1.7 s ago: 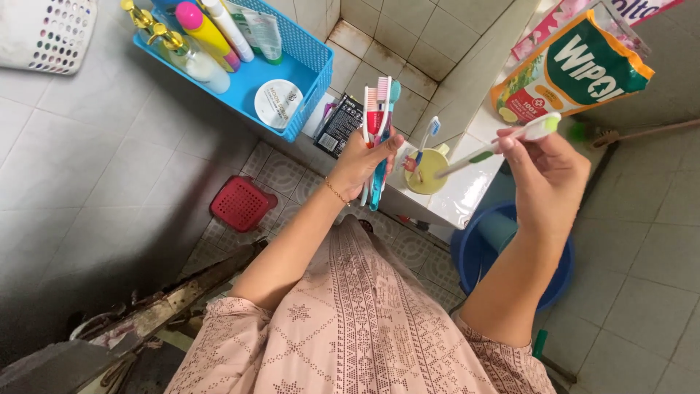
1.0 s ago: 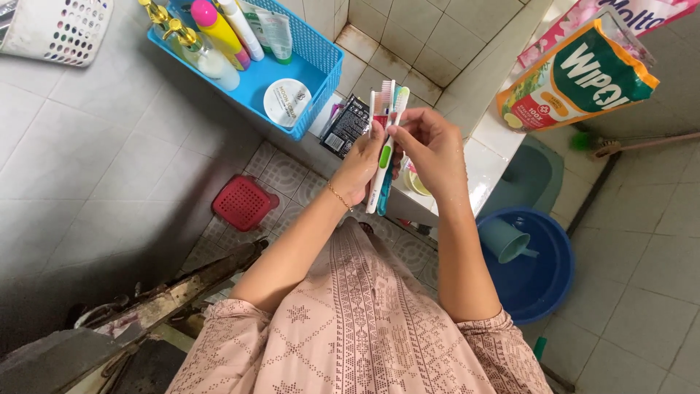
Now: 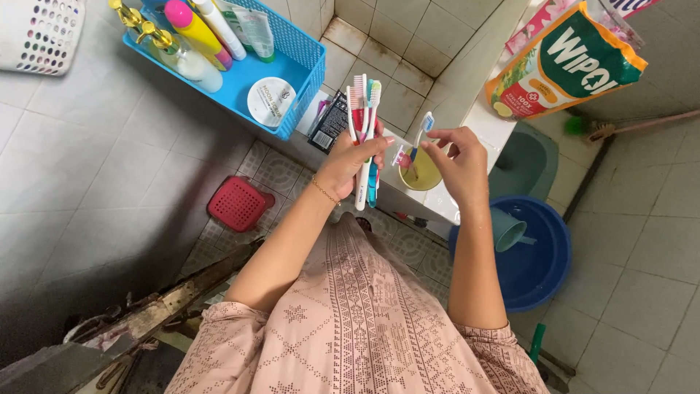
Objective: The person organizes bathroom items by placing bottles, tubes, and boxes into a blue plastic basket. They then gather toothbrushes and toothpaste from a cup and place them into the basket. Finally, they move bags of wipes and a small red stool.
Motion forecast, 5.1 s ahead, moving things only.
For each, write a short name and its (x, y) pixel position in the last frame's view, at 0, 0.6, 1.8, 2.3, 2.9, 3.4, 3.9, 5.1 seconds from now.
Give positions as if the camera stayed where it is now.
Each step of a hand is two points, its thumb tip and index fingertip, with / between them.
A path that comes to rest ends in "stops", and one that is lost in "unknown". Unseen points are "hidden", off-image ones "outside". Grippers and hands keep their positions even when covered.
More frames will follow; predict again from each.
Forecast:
white and green toothbrush: (367, 144) (364, 146) (361, 151) (361, 147) (357, 148) (359, 153) (352, 156) (310, 143)
blue and white toothbrush: (418, 140) (427, 144) (375, 134) (373, 135) (370, 137) (371, 136) (366, 142) (317, 127)
pink razor: (405, 160) (405, 160) (405, 160) (405, 160) (409, 158) (393, 153) (367, 153) (324, 137)
pale yellow cup: (421, 170) (421, 170) (421, 170) (421, 170) (421, 170) (421, 170) (409, 174) (403, 141)
teal toothbrush: (373, 153) (370, 152) (365, 173) (366, 166) (363, 166) (366, 171) (355, 176) (317, 168)
red and white toothpaste tube: (362, 129) (356, 129) (361, 140) (362, 146) (359, 148) (359, 147) (354, 149) (309, 136)
white and pink toothbrush: (362, 134) (360, 134) (358, 144) (356, 141) (352, 141) (357, 147) (350, 149) (306, 135)
white and orange toothbrush: (354, 140) (349, 140) (350, 149) (349, 145) (346, 146) (348, 152) (343, 153) (300, 141)
left hand: (394, 142)/(384, 133) (390, 140)/(381, 132) (387, 141)/(384, 141) (386, 133)/(383, 132) (387, 137)/(381, 130) (385, 139)/(383, 136) (383, 158)/(374, 146) (341, 136)/(334, 121)
right hand: (422, 144)/(431, 134) (423, 144)/(430, 142) (379, 132)/(385, 126) (416, 174)/(414, 160) (408, 170)/(411, 161) (392, 155)/(398, 149) (401, 172)/(405, 142) (429, 132)/(379, 130)

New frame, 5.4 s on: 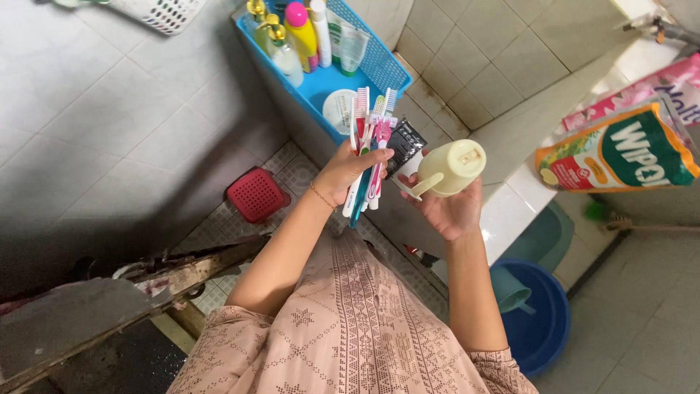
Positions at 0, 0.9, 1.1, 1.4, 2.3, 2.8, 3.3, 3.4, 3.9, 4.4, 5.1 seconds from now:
white and green toothbrush: (364, 153) (297, 125) (288, 131) (279, 132) (297, 130) (306, 133) (296, 133) (295, 133) (297, 134) (307, 133) (298, 135)
blue and white toothbrush: (380, 140) (309, 108) (296, 113) (287, 114) (304, 113) (314, 119) (304, 119) (303, 119) (305, 115) (314, 112) (339, 112)
pink razor: (380, 148) (310, 108) (298, 112) (290, 116) (307, 112) (329, 120) (337, 65) (334, 73) (334, 87) (331, 87) (326, 86)
pale yellow cup: (451, 169) (360, 76) (324, 57) (317, 68) stops
teal toothbrush: (365, 175) (308, 141) (298, 145) (290, 147) (309, 145) (317, 148) (309, 148) (308, 148) (309, 148) (318, 149) (310, 147)
red and white toothpaste tube: (365, 148) (298, 121) (287, 124) (281, 131) (296, 130) (305, 133) (295, 134) (294, 133) (297, 133) (305, 130) (297, 135)
white and pink toothbrush: (361, 144) (291, 118) (280, 123) (273, 127) (290, 126) (301, 131) (291, 131) (290, 131) (290, 131) (300, 129) (291, 133)
white and orange toothbrush: (354, 149) (284, 121) (275, 126) (266, 132) (285, 132) (295, 136) (285, 136) (284, 136) (285, 136) (294, 134) (285, 139)
left hand: (393, 155)/(386, 140) (325, 111)/(314, 109) (310, 111)/(301, 114) (299, 115)/(293, 114) (321, 108)/(311, 106) (320, 106)/(320, 111) (308, 108)/(307, 112) (306, 108)/(305, 112) (311, 108)/(304, 110) (324, 107)/(317, 108) (310, 110)/(307, 115)
right hand: (476, 162)/(424, 149) (379, 81)/(394, 38) (320, 78)/(330, 29) (313, 92)/(312, 47) (321, 95)/(322, 95) (331, 121)/(334, 117) (335, 61)/(337, 55) (331, 65)/(332, 63) (344, 91)/(324, 81) (319, 81)/(315, 64) (336, 75)/(342, 69)

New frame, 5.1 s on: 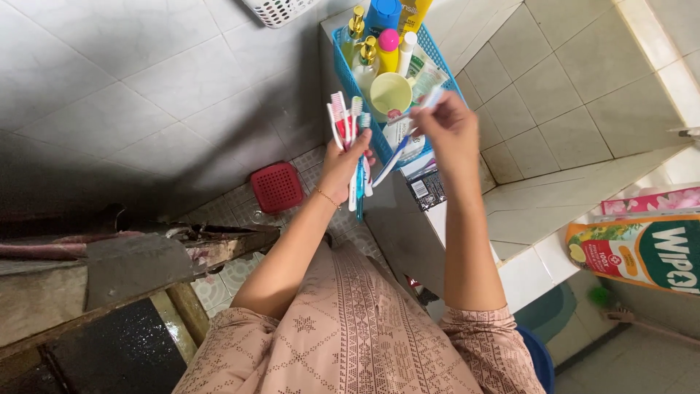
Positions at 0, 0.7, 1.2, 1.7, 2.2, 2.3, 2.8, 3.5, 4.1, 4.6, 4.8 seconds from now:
white and green toothbrush: (354, 151) (354, 151) (362, 151) (371, 152) (351, 150) (352, 150) (353, 144) (370, 143) (375, 150) (418, 77) (398, 88)
blue and white toothbrush: (405, 142) (407, 95) (409, 105) stops
teal toothbrush: (362, 164) (361, 165) (369, 165) (385, 167) (417, 98) (409, 82) (399, 48) (413, 67) (402, 89) stops
red and white toothpaste tube: (353, 150) (353, 150) (360, 151) (368, 149) (351, 154) (354, 156) (352, 148) (364, 145) (369, 149) (355, 150) (359, 149)
white and pink toothbrush: (348, 147) (348, 145) (357, 145) (367, 147) (345, 146) (346, 146) (347, 140) (362, 136) (369, 141) (350, 141) (349, 141)
white and orange toothbrush: (341, 151) (342, 150) (349, 149) (358, 151) (338, 148) (339, 149) (340, 145) (354, 144) (358, 150) (342, 150) (343, 149)
left hand: (374, 132)/(367, 135) (369, 130)/(366, 129) (386, 134)/(376, 131) (397, 138)/(386, 135) (365, 127)/(360, 133) (366, 128)/(361, 133) (361, 120)/(362, 125) (376, 118)/(380, 127) (383, 120)/(385, 132) (363, 121)/(364, 121) (366, 125)/(369, 121)
right hand: (412, 109)/(419, 104) (418, 84)/(423, 78) (426, 99)/(442, 80) (383, 128)/(388, 110) (454, 74)/(450, 66) (457, 65)/(456, 56) (461, 46)/(461, 38) (434, 66)/(433, 54) (379, 104)/(382, 83) (440, 55)/(446, 40) (414, 74)/(413, 64)

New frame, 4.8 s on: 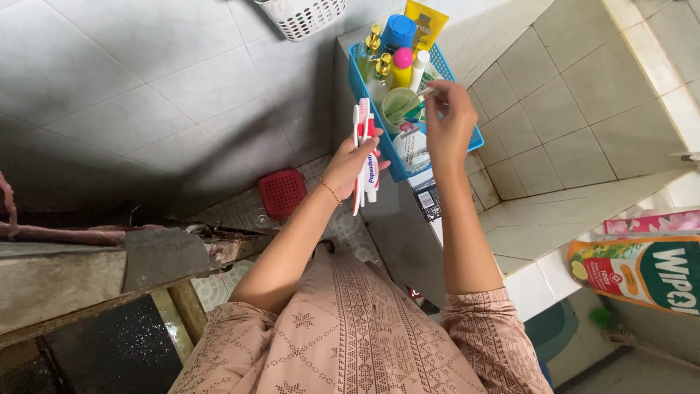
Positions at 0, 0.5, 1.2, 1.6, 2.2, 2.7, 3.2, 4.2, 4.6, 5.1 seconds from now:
white and green toothbrush: (413, 103) (415, 102) (423, 101) (421, 106) (427, 115) stops
red and white toothpaste tube: (372, 159) (374, 156) (379, 156) (383, 158) (389, 164) (434, 104) (404, 114) (401, 120) stops
white and pink toothbrush: (363, 151) (364, 150) (368, 150) (372, 151) (379, 155) hidden hidden (393, 162) (456, 83) (427, 95)
white and orange toothbrush: (357, 159) (358, 158) (361, 158) (365, 160) (369, 164) (352, 157) (353, 158) (374, 170) (365, 158) (362, 159)
left hand: (380, 136)/(382, 132) (385, 130)/(386, 130) (385, 129)/(388, 137) (394, 131)/(394, 140) (397, 138)/(402, 151) (365, 124)/(384, 129) (365, 126)/(382, 129) (398, 145)/(413, 162) (378, 131)/(401, 146) (373, 132)/(395, 147)
right hand: (430, 91)/(429, 82) (427, 96)/(427, 91) (439, 93)/(442, 94) (421, 102)/(420, 98) (397, 131)/(399, 123) (470, 79)/(466, 77) (412, 99)/(407, 99) (413, 121)/(415, 115) (505, 62)/(509, 64) (439, 84)/(437, 85)

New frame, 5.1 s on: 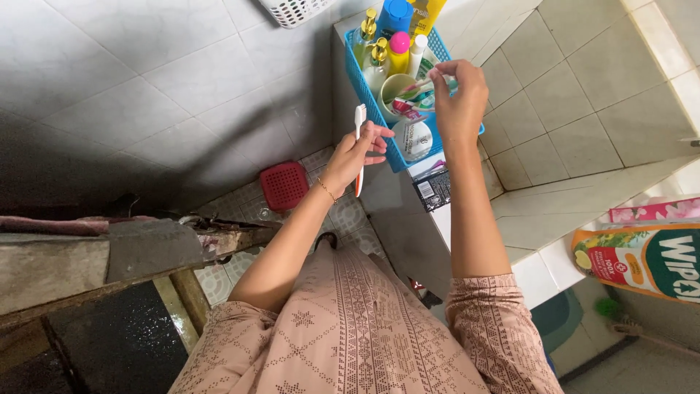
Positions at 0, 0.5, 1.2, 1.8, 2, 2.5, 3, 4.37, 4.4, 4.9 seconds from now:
white and pink toothbrush: (424, 82) (423, 97) stops
white and orange toothbrush: (360, 150) (365, 151) (423, 92) (399, 97) (400, 96) stops
black and purple sachet: (434, 189) (434, 189) (434, 189) (434, 189) (434, 189) (434, 189) (457, 184) (502, 148) (504, 145) (453, 134)
left hand: (370, 122)/(393, 137) (377, 126)/(397, 140) (399, 124)/(387, 94) (390, 120)/(394, 109) (392, 119)/(398, 110) (432, 201)/(437, 198) (431, 211)/(443, 190) (444, 150)/(454, 143) (442, 147)/(451, 141) (422, 156)/(420, 132)
right hand: (437, 70)/(435, 72) (433, 84)/(425, 74) (437, 78)/(436, 75) (405, 88)/(399, 82) (405, 96)/(403, 79) (468, 173)/(466, 172) (455, 206)/(454, 192) (518, 156)/(511, 154) (521, 153)/(513, 151) (465, 122)/(459, 127)

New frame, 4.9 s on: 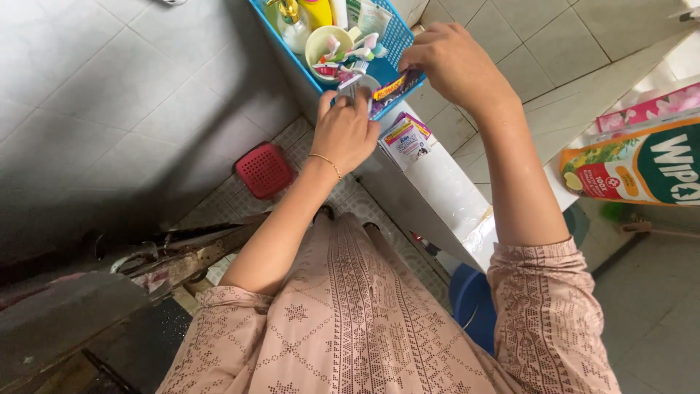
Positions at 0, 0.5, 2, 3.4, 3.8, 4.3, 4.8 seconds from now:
black and purple sachet: (394, 89) (391, 95) (413, 85) stops
white and purple sachet: (408, 139) (408, 139) (408, 139) (451, 110) (396, 73) hidden hidden
left hand: (373, 118)/(366, 91) (380, 120)/(367, 98) (407, 113)/(415, 108) (397, 119)/(402, 112) (395, 107)/(383, 110) (396, 107)/(373, 124) (394, 109)/(375, 121)
right hand: (412, 66)/(407, 73) (401, 83)/(402, 87) (453, 84)/(438, 80) (456, 117)/(463, 101) (418, 63)/(399, 70) (389, 74)/(395, 86) (389, 85)/(400, 96)

